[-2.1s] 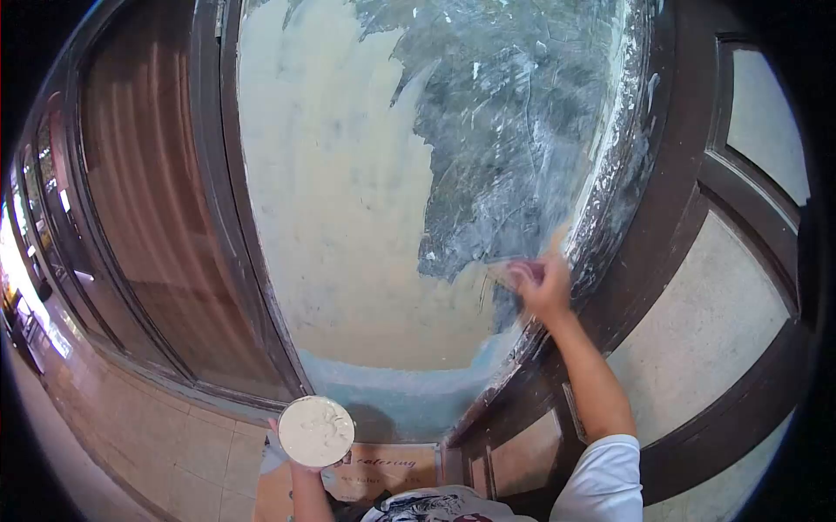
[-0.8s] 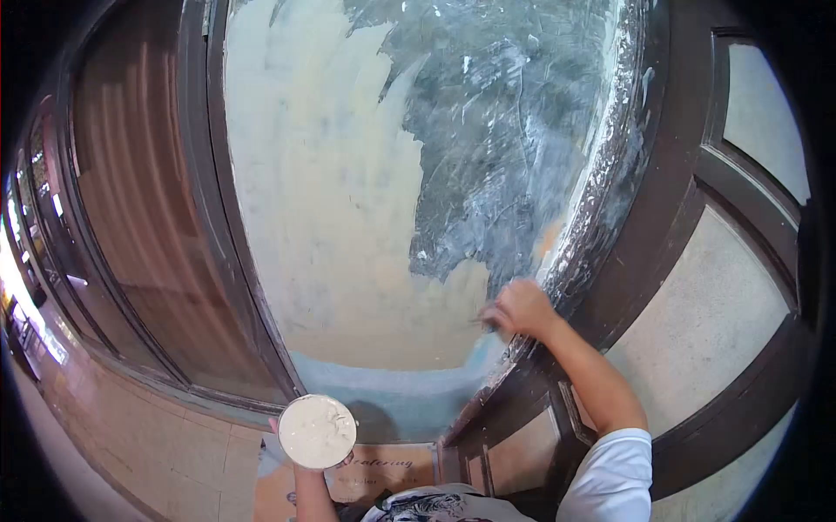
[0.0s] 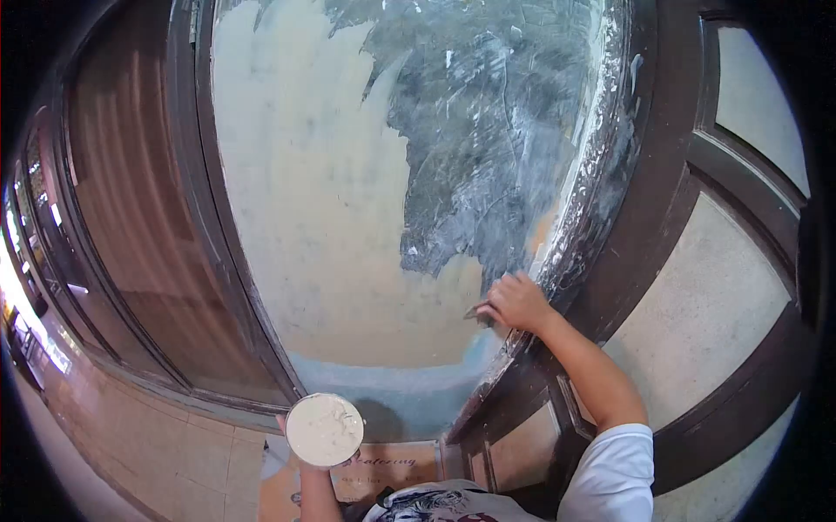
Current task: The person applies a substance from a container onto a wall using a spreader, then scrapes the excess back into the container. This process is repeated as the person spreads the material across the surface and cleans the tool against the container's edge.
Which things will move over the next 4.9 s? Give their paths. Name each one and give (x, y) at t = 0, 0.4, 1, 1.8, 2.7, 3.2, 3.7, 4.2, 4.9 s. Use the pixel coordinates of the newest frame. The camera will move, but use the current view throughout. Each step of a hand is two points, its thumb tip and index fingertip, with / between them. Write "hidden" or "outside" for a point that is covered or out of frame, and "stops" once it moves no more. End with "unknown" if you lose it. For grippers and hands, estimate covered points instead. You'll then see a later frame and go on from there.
round tub of cream putty: (324, 431) (327, 430) (357, 419) (359, 411) (345, 412) (349, 412) (352, 421) (349, 449) (346, 411)
red putty spreader: (485, 311) (482, 313) (448, 353) (428, 377) (405, 418) (404, 419) (401, 422) (421, 404) (424, 258)
left hand: (275, 418)/(321, 399) (276, 420)/(320, 400) (302, 402)/(352, 386) (310, 385)/(367, 380) (294, 384)/(363, 389) (298, 384)/(368, 390) (300, 390)/(372, 396) (302, 425)/(356, 422) (294, 405)/(344, 379)
right hand: (481, 314)/(493, 297) (480, 315)/(494, 299) (435, 329)/(444, 319) (436, 369)/(433, 361) (424, 433)/(401, 428) (422, 435)/(400, 429) (419, 434)/(401, 427) (436, 413)/(426, 405) (420, 258)/(434, 236)

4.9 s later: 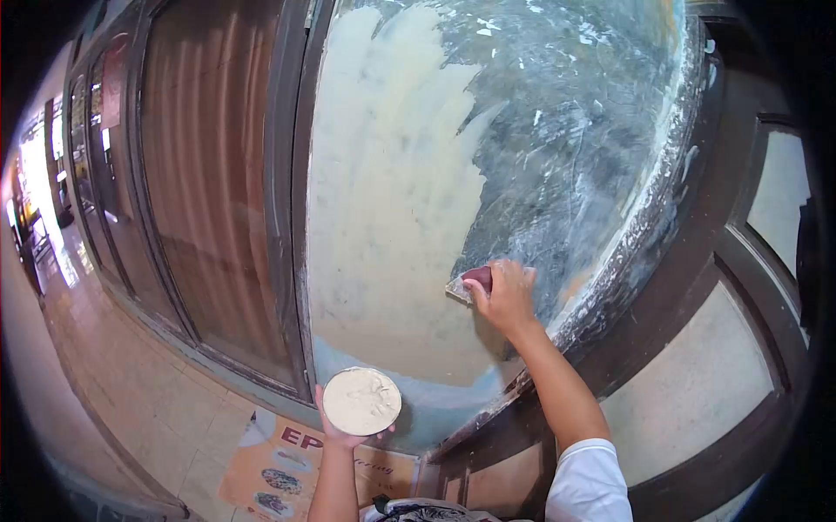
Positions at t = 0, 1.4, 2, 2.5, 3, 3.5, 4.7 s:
round tub of cream putty: (362, 402) (329, 397) stops
red putty spreader: (472, 284) (473, 277) (460, 298) (484, 256) (474, 272) (470, 292) (493, 257)
left hand: (314, 385)/(368, 373) (282, 381)/(335, 370) stops
right hand: (468, 283)/(485, 267) (467, 276)/(484, 265) (455, 297)/(474, 283) (477, 251)/(500, 242) (474, 263)/(493, 256) (463, 300)/(478, 291) (494, 246)/(516, 245)

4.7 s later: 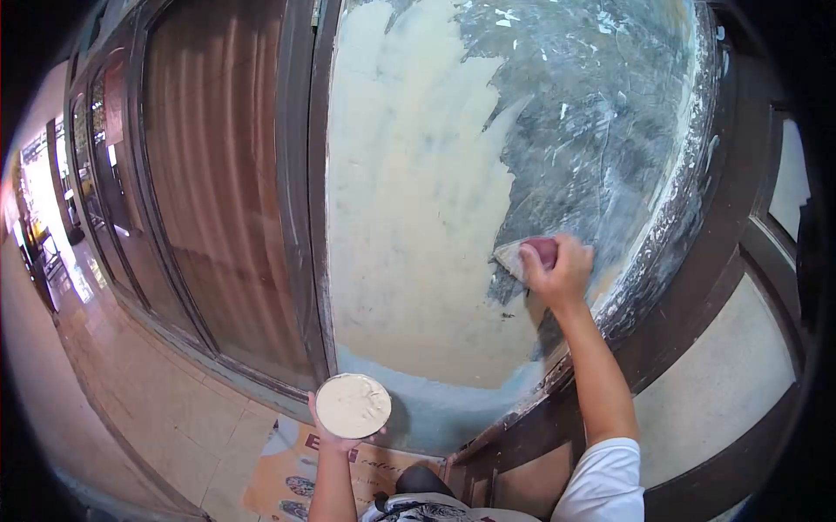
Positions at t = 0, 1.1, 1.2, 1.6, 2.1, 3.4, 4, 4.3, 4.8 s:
round tub of cream putty: (353, 406) (348, 413) (346, 412) (348, 409) (387, 378) (412, 343) (420, 345) (415, 350) (395, 351)
red putty spreader: (524, 258) (521, 269) (498, 298) (508, 290) (508, 287) (501, 331) (518, 292) (528, 244) (516, 242)
left hand: (306, 391)/(361, 381) (300, 399)/(351, 385) (300, 398)/(353, 385) (301, 394)/(355, 383) (306, 361)/(391, 333) (330, 326)/(412, 296) (344, 324)/(435, 304) (336, 326)/(429, 308) (324, 332)/(405, 311)
right hand: (526, 247)/(547, 245) (516, 264)/(535, 259) (496, 294)/(513, 285) (499, 297)/(517, 284) (534, 312)/(512, 302) (524, 371)/(500, 362) (550, 305)/(535, 292) (526, 238)/(543, 213) (515, 239)/(536, 219)

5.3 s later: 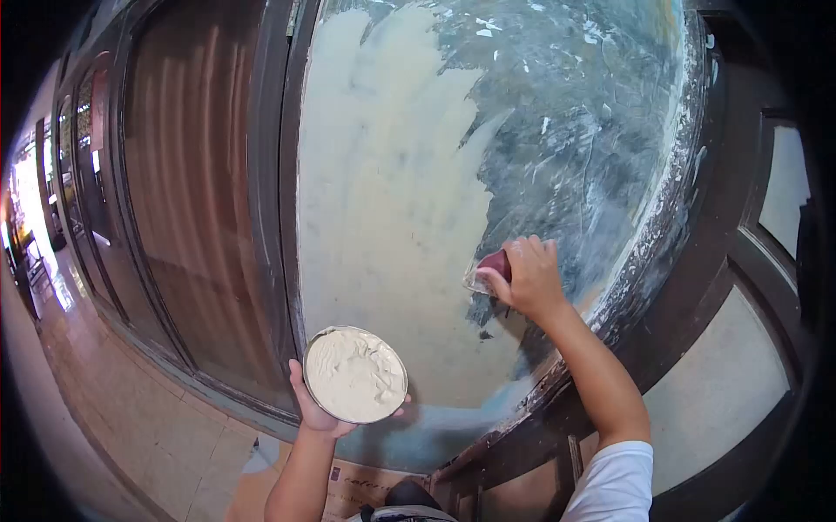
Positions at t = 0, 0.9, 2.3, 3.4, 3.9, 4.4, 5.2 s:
round tub of cream putty: (355, 375) (342, 371) (326, 383) (313, 398) (314, 409) (312, 419) (323, 430)
red putty spreader: (487, 274) (503, 258) (485, 283) (518, 241) (495, 292) (506, 257) (527, 216)
left hand: (284, 356)/(365, 336) (270, 355)/(351, 331) (256, 369)/(332, 344) (244, 388)/(320, 360) (244, 397)/(315, 369) (242, 407)/(314, 380) (255, 419)/(322, 394)
right hand: (488, 261)/(512, 240) (506, 248)/(521, 241) (489, 267)/(505, 257) (517, 224)/(538, 225) (501, 266)/(524, 264) (499, 246)/(522, 245) (516, 213)/(540, 215)

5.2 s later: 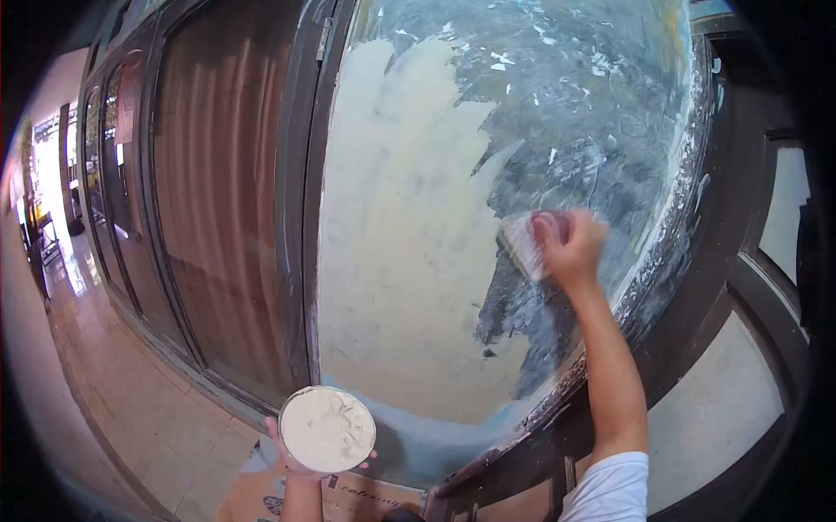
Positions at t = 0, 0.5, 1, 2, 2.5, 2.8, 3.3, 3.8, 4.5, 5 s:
round tub of cream putty: (327, 429) (359, 436) (358, 453) (357, 446) (326, 420) (335, 423) (346, 431) (352, 430) (344, 431) (351, 446)
red putty spreader: (532, 241) (534, 235) (530, 263) (423, 420) (394, 432) (397, 440) (393, 448) (394, 445) (395, 432) (393, 427)
left hand: (263, 413)/(330, 396) (293, 413)/(349, 395) (293, 436)/(353, 416) (297, 414)/(371, 412) (274, 381)/(350, 399) (290, 377)/(364, 408) (307, 382)/(375, 419) (317, 383)/(380, 419) (308, 384)/(372, 417) (314, 397)/(372, 423)
right hand: (522, 239)/(544, 241) (524, 223)/(548, 222) (529, 248)/(548, 256) (424, 401)/(420, 405) (410, 429)/(408, 422) (409, 461)/(398, 446) (402, 470)/(389, 453) (400, 463)/(388, 447) (399, 454)/(391, 436) (397, 454)/(388, 435)

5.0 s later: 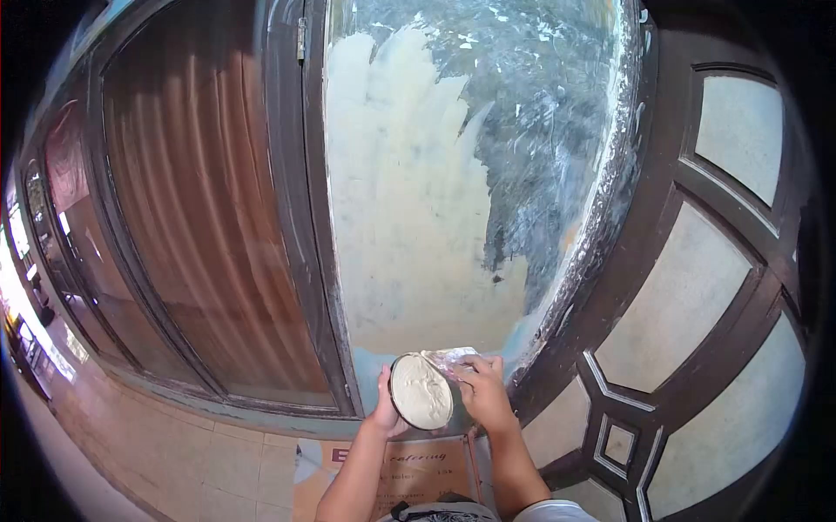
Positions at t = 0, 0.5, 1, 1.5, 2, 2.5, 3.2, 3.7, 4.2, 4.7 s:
round tub of cream putty: (422, 391) (426, 395) (415, 370) (422, 363) (419, 361) (422, 361) (424, 364) stops
red putty spreader: (451, 360) (474, 348) (519, 278) (511, 272) (514, 262) (507, 273) (529, 258) (519, 274) (518, 259) (510, 276)
left hand: (376, 362)/(429, 366) (381, 370)/(431, 367) (361, 358)/(421, 340) (370, 356)/(420, 334) (367, 351)/(419, 331) (370, 352)/(423, 332) (371, 355)/(422, 334) (366, 362)/(409, 341) (372, 357)/(418, 336) (369, 362)/(417, 338)
right hand: (462, 382)/(450, 368) (487, 368)/(482, 355) (526, 273)/(532, 266) (512, 275)/(518, 266) (517, 262)/(524, 253) (506, 276)/(513, 266) (522, 257)/(528, 255) (518, 270)/(526, 265) (512, 262)/(524, 258) (511, 267)/(521, 263)

